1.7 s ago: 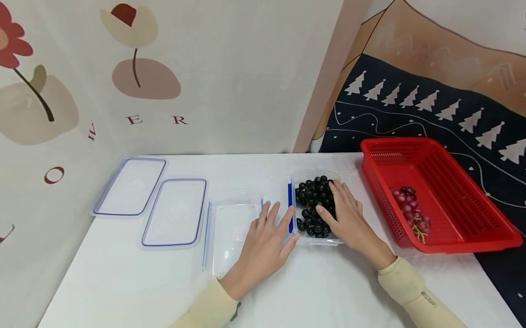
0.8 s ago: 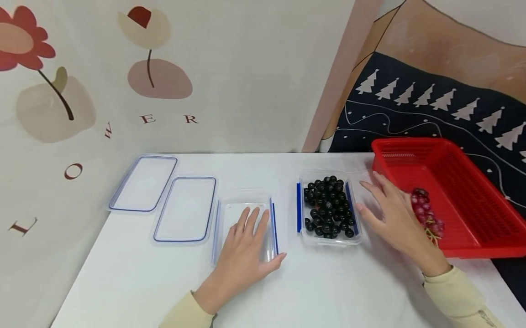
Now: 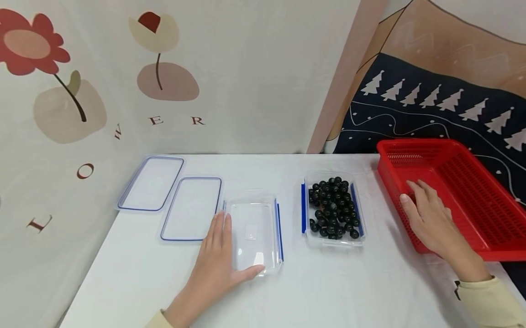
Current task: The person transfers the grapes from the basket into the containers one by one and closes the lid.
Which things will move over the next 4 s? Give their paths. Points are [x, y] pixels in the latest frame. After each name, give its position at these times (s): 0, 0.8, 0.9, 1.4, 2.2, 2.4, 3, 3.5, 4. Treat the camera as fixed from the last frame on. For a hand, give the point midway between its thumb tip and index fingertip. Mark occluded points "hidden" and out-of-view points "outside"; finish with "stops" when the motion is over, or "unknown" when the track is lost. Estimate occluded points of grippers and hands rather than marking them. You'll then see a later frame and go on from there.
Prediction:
pink-red grape bunch: [433, 215] [430, 212] [431, 212] [448, 189] [403, 190] [371, 195] [312, 206] [264, 223] [241, 246]
right hand: [400, 190] [419, 213] [419, 213] [440, 189] [396, 180] [363, 185] [296, 201] [250, 222] [231, 248]

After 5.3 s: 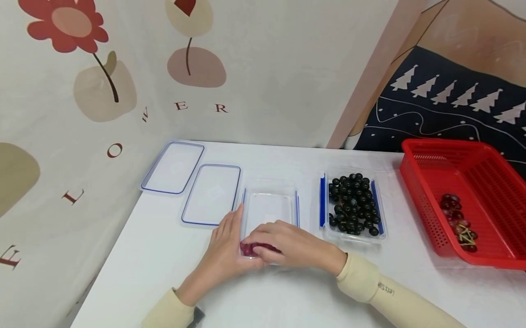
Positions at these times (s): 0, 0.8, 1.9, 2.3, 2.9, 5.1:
pink-red grape bunch: [256, 248] [268, 247] stops
pink-red grape bunch: [461, 228] [461, 228] [461, 228] [461, 228] hidden [458, 216]
right hand: [243, 247] [262, 232] [316, 203] [346, 194] [416, 184] [449, 219]

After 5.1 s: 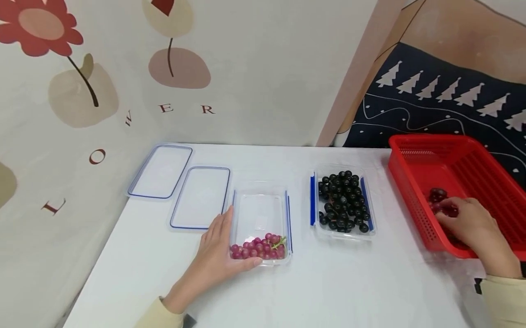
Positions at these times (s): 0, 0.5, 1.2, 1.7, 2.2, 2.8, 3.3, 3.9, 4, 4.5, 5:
pink-red grape bunch: [446, 210] [447, 208] [448, 184] [402, 182] [352, 189] [312, 198] [275, 213] [252, 232] [252, 232] [253, 231] [250, 226]
right hand: [438, 213] [459, 198] [473, 172] [429, 166] [373, 171] [326, 178] [282, 193] [249, 211] [248, 213] [257, 214] [255, 224]

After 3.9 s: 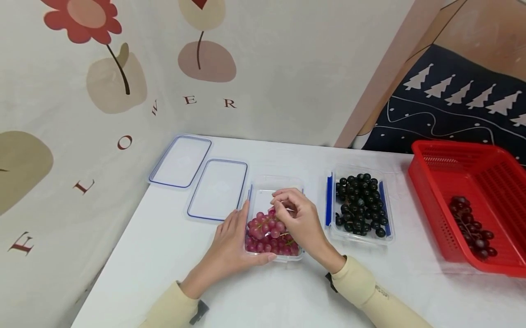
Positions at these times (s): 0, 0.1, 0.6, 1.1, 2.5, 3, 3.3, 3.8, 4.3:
right hand: [266, 206] [265, 207] [273, 209] [271, 219] [259, 225] [274, 219] [282, 216] [320, 199] [354, 190]

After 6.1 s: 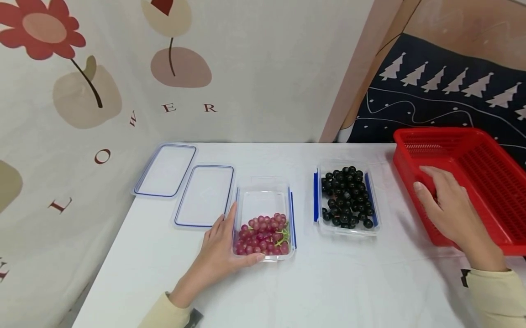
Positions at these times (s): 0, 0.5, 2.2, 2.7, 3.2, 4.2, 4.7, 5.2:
dark purple grape bunch: [458, 215] [458, 215] hidden [452, 195] [451, 182] [405, 171] [361, 175] [326, 176]
right hand: [412, 177] [433, 177] unknown

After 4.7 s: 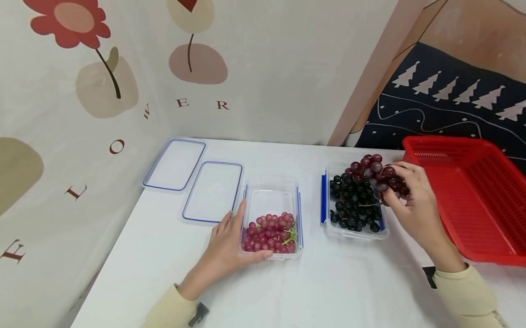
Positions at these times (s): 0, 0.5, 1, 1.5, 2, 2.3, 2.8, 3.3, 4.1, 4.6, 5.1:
dark purple grape bunch: [379, 176] [345, 175] [321, 178] [303, 186] [286, 191] [278, 194] [270, 197] [265, 201] stops
right hand: [382, 179] [347, 178] [321, 181] [303, 187] [284, 192] [275, 196] [267, 199] [262, 197] [264, 197] [268, 201] [271, 213]

